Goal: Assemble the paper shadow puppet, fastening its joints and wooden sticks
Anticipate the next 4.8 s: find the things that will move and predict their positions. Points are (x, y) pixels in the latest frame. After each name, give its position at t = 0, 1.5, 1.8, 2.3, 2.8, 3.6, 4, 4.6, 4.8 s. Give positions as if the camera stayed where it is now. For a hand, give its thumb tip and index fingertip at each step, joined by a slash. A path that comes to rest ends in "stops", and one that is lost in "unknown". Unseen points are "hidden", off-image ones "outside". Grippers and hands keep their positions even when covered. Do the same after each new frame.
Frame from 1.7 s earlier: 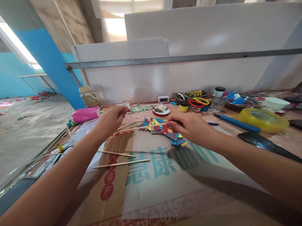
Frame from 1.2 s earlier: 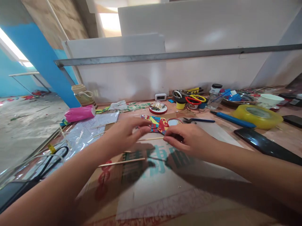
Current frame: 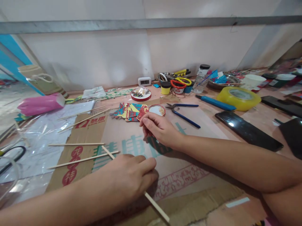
thin wooden stick: (134, 182) (134, 182) (134, 170) (114, 142) (120, 137) (118, 141) (117, 141) (118, 139) (119, 141)
left hand: (145, 182)/(148, 183) (152, 193)/(149, 185) (147, 169)/(148, 171) (129, 132)/(134, 135) (134, 132)/(137, 135) (135, 133)/(137, 132) (134, 133)/(137, 129) (134, 134)/(134, 132) (137, 139)/(135, 135)
right hand: (143, 119)/(141, 126) (143, 128)/(137, 127) (142, 129)/(137, 128) (142, 129)/(138, 131) (134, 136)/(135, 140) (134, 132)/(138, 142) (134, 131)/(140, 139) (136, 133)/(136, 138) (137, 134)/(135, 128)

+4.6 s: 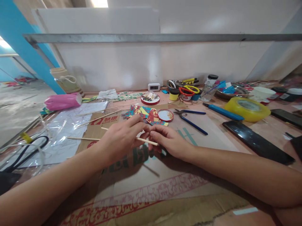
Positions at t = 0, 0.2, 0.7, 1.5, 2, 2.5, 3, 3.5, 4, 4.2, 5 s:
thin wooden stick: (132, 137) (132, 139) (133, 143) (134, 144) (109, 118) (116, 121) (132, 121) (145, 121) (134, 130) (133, 132) (133, 135)
left hand: (146, 133)/(146, 132) (148, 138)/(147, 135) (147, 140)/(148, 140) (149, 140)/(151, 138) (113, 104)/(132, 112) (142, 122)/(138, 132) (143, 137)/(155, 128) (149, 125)/(150, 127) (151, 133)/(151, 133) (150, 135)/(149, 135) (149, 140)/(151, 136)
right hand: (148, 133)/(148, 138) (149, 134)/(147, 129) (152, 143)/(145, 134) (153, 142)/(146, 131) (152, 147)/(143, 139) (153, 137)/(145, 138) (153, 138)/(151, 139) (155, 131)/(150, 120) (152, 134)/(147, 123) (153, 135)/(148, 125) (152, 139)/(147, 130)

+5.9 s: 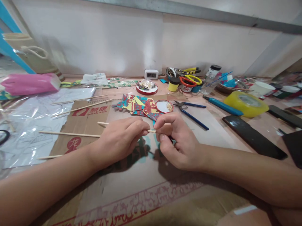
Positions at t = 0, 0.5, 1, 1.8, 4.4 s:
thin wooden stick: (127, 127) (147, 127) (162, 144) (128, 115) hidden
left hand: (144, 129)/(146, 134) (153, 151)/(159, 152) (143, 118)/(145, 114) (132, 118)/(138, 114) unknown
right hand: (161, 139)/(156, 130) (163, 122)/(163, 113) (167, 138)/(168, 130) (158, 141)/(156, 127) (158, 140)/(151, 124)

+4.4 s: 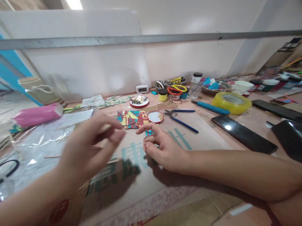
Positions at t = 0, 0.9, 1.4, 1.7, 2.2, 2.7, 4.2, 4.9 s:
thin wooden stick: hidden (118, 143) (114, 142) (106, 142) (115, 146) (130, 131) (128, 133) (112, 143)
thin wooden stick: (109, 163) (109, 163) (109, 163) (109, 163) (109, 163) (109, 163) (109, 163) (109, 148)
right hand: (146, 149)/(137, 136) (146, 148)/(141, 140) (147, 148)/(143, 142) (145, 146)/(143, 141) (144, 144)/(147, 139) (146, 159)/(140, 168) (149, 152)/(148, 149) (146, 147)/(142, 144)

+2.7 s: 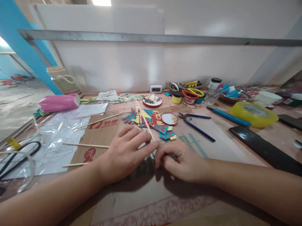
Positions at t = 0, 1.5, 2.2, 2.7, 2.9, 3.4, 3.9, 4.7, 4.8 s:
thin wooden stick: (149, 131) (149, 132) (130, 139) (97, 133) (86, 130) (107, 137) (134, 147) stops
thin wooden stick: (79, 164) (79, 164) (107, 146) (118, 139) (122, 137) (113, 133) (102, 128) stops
left hand: (151, 148)/(158, 145) (139, 118)/(134, 96) (148, 143)/(154, 141) unknown
right hand: (164, 161)/(158, 170) (170, 155)/(170, 152) (166, 149)/(162, 145) (162, 148)/(160, 144) (161, 149)/(159, 146) (161, 149)/(159, 139) (160, 147)/(155, 139) (159, 152)/(155, 143) (161, 150)/(157, 141)

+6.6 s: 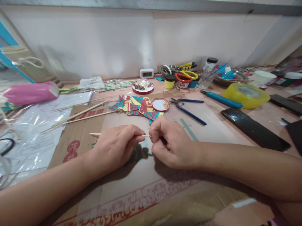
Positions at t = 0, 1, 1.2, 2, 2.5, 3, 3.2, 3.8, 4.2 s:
thin wooden stick: (121, 135) (118, 135) (114, 136) (96, 134) (99, 134) (106, 133) (107, 136) (110, 132) (91, 138)
left hand: (143, 136)/(140, 140) (142, 136)/(138, 140) (141, 135)/(138, 139) (137, 137)/(141, 132) (136, 137)/(142, 133) (141, 133)/(140, 136) (140, 134)/(141, 137) (141, 134)/(142, 136) (136, 140)/(143, 134)
right hand: (156, 141)/(155, 140) (155, 141)/(155, 142) (156, 139)/(156, 139) (152, 135)/(153, 132) (152, 139)/(155, 136) (153, 137)/(154, 134) (153, 139)/(154, 137) (154, 139)/(155, 135) (151, 138)/(153, 134)

